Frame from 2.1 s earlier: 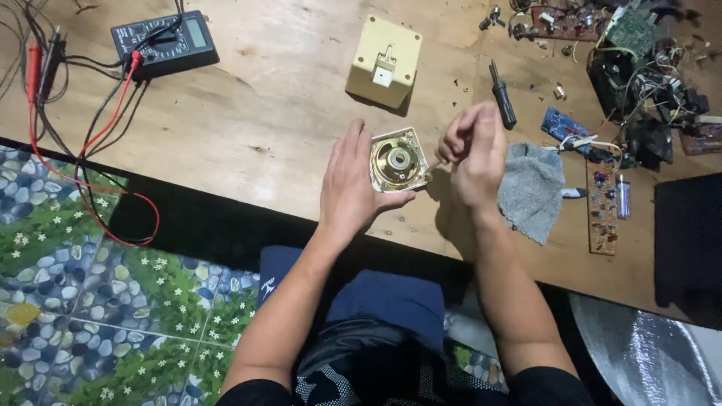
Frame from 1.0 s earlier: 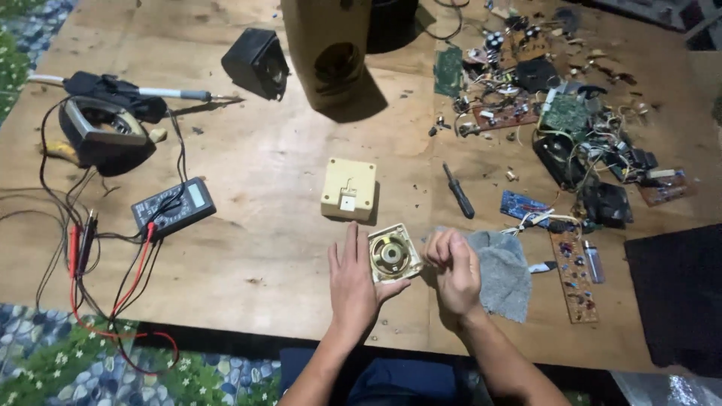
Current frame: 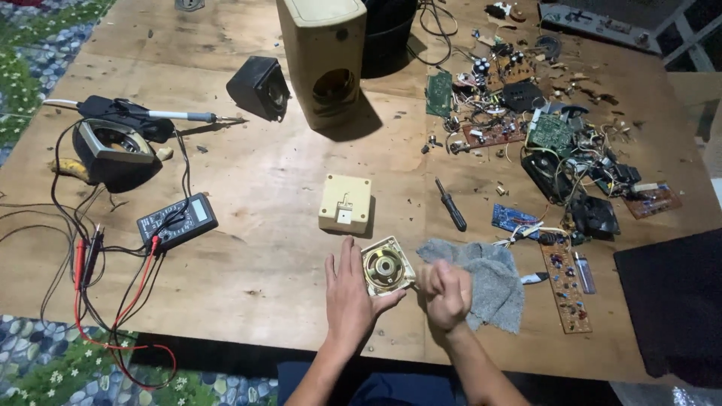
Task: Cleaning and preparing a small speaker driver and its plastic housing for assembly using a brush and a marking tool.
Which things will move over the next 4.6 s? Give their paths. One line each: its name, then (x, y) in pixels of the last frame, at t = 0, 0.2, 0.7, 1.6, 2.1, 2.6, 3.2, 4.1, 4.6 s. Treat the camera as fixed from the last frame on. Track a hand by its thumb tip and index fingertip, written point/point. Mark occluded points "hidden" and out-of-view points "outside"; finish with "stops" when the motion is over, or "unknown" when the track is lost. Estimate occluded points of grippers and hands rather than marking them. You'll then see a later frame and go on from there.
small thin metal-tipped hand tool: (416, 285) (414, 278) hidden hidden (415, 275) (417, 267) (417, 269) stops
right hand: (441, 268)/(444, 297) (433, 246)/(437, 274) (435, 243)/(429, 263) (424, 246)/(431, 271) (428, 235)/(425, 260) (443, 227)/(428, 245) (432, 248)/(435, 274) (422, 262)/(428, 256) (416, 278)/(420, 268)

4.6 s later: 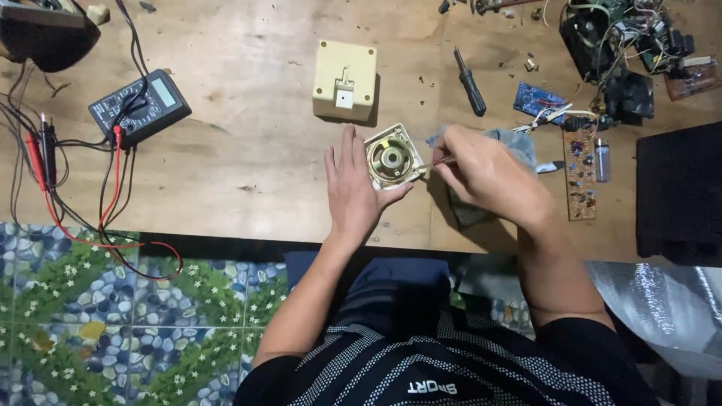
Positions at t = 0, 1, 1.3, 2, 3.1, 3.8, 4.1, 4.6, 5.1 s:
small thin metal-tipped hand tool: (440, 162) (433, 164) (438, 159) (434, 160) (424, 165) (424, 168) (423, 170) (423, 173) (420, 176)
right hand: (438, 166)/(445, 156) (438, 164)/(443, 154) (439, 161)/(446, 148) (435, 165)/(438, 153) (416, 169)/(419, 165) (443, 99)/(442, 89) (481, 114)/(473, 89) (423, 164)/(417, 159) (407, 172)/(400, 167)

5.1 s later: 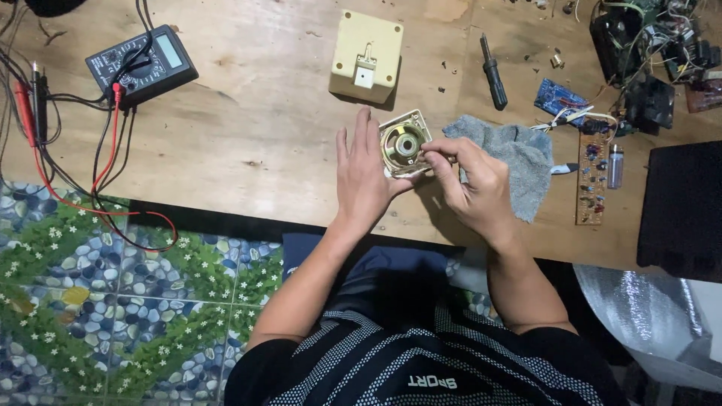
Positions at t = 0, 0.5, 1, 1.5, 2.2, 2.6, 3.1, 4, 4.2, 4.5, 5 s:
small thin metal-tipped hand tool: (444, 159) (444, 159) (442, 159) (441, 158) (441, 160) (439, 159) (439, 158) (425, 158) hidden hidden hidden
left hand: (419, 183)/(377, 120) (412, 188)/(377, 122) (413, 184)/(376, 122) (418, 182)/(375, 122) (419, 184)/(375, 123) (423, 181)/(376, 124) (423, 180)/(375, 124) (411, 186)/(379, 120) (394, 172)/(377, 118) (388, 167)/(382, 115) (417, 174)/(381, 104)
right hand: (430, 153)/(423, 147) (428, 150)/(424, 145) (424, 148)/(423, 143) (425, 148)/(424, 143) (424, 148)/(423, 143) (422, 149)/(421, 143) (418, 151)/(418, 147) (411, 151)/(419, 148) (379, 181)/(411, 181) (383, 187)/(440, 188) (466, 106)/(447, 148)

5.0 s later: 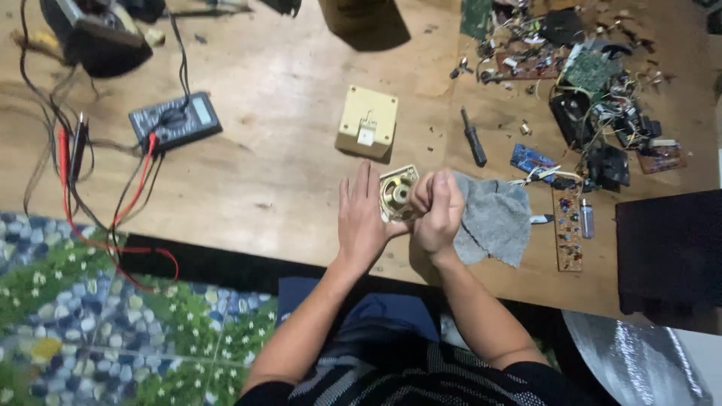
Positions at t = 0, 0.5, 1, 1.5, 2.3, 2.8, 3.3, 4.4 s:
left hand: (408, 229)/(377, 171) (398, 237)/(373, 176) (392, 220)/(378, 169) (386, 212)/(381, 164) (401, 223)/(381, 166) (393, 207)/(381, 167) (385, 208)/(382, 164) (392, 210)/(386, 165)
right hand: (444, 169)/(432, 201) (432, 182)/(417, 204) (410, 185)/(416, 212) (413, 194)/(428, 221) (432, 184)/(416, 203) (399, 184)/(397, 213) (397, 180)/(396, 218) (424, 172)/(406, 198)

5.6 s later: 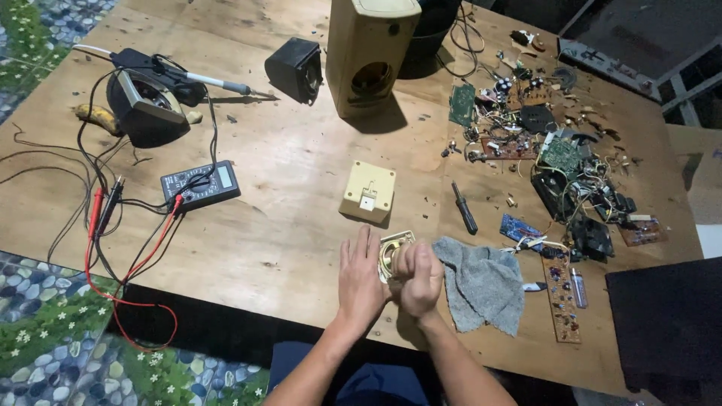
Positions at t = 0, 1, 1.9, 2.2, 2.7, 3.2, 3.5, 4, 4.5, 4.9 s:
left hand: (388, 283)/(378, 234) (380, 276)/(376, 234) (379, 282)/(381, 235) (390, 281)/(377, 234) (393, 282)/(376, 238) (389, 285)/(383, 235) (385, 266)/(378, 232) (389, 304)/(378, 251) (390, 316)/(367, 262) (395, 310)/(366, 259)
right hand: (426, 244)/(411, 272) (413, 246)/(404, 280) (416, 245)/(399, 267) (407, 245)/(415, 272) (407, 245)/(412, 272) (405, 250)/(408, 286) (377, 247)/(390, 281) (393, 236)/(389, 260) (387, 290)/(391, 277) (390, 278)/(401, 268)

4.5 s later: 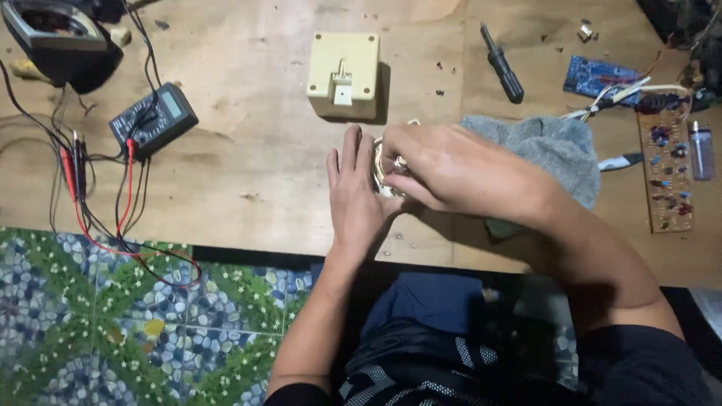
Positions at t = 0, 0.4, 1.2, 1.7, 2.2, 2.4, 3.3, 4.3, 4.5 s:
left hand: (418, 198)/(376, 140) (420, 193)/(371, 138) (426, 186)/(376, 123) (437, 183)/(381, 118) (431, 185)/(382, 116) (437, 184)/(382, 117) stops
right hand: (392, 181)/(397, 160) (393, 164)/(406, 147) (401, 158)/(402, 134) (410, 160)/(405, 143) (414, 157)/(417, 133) (415, 160)/(408, 139) (416, 157)/(410, 130) (421, 151)/(410, 122) (421, 163)/(398, 129)

